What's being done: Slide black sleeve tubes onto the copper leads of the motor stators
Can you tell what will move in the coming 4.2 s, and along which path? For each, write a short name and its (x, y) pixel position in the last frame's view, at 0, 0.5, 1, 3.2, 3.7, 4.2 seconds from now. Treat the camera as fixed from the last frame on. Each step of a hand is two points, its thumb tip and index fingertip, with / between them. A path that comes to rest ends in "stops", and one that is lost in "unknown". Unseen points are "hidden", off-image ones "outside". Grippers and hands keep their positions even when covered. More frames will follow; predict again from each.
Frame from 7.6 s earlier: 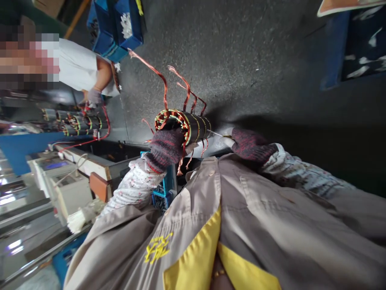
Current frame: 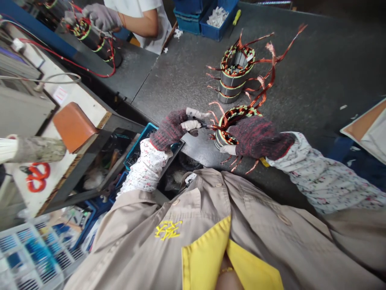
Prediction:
left hand: (204, 124)/(200, 118) (207, 121)/(205, 116) (205, 128)/(204, 126) (207, 134)/(207, 129) (221, 142)/(229, 141) (203, 138)/(205, 130)
right hand: (232, 148)/(229, 137) (225, 148)/(228, 135) (226, 147)/(229, 136) (209, 148)/(213, 145) unknown

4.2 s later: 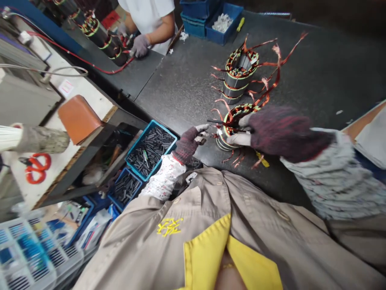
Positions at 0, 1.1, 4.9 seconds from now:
black sleeve tubes: (215, 122) (214, 123) (223, 124)
left hand: (207, 135)/(208, 128) (212, 129)/(216, 125) (215, 139)/(217, 133)
right hand: (230, 140)/(243, 134) (225, 142)/(234, 133) (225, 141)/(235, 133)

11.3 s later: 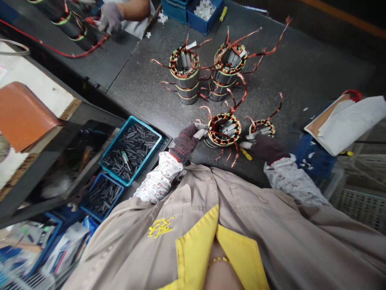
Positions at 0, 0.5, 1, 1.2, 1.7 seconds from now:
yellow-handled awl: (246, 154) (238, 142) (230, 130) (227, 126) (225, 125)
left hand: (207, 132)/(207, 131) (225, 130)/(223, 121) (208, 130)/(206, 128) (211, 130)/(208, 131) (211, 131)/(208, 130)

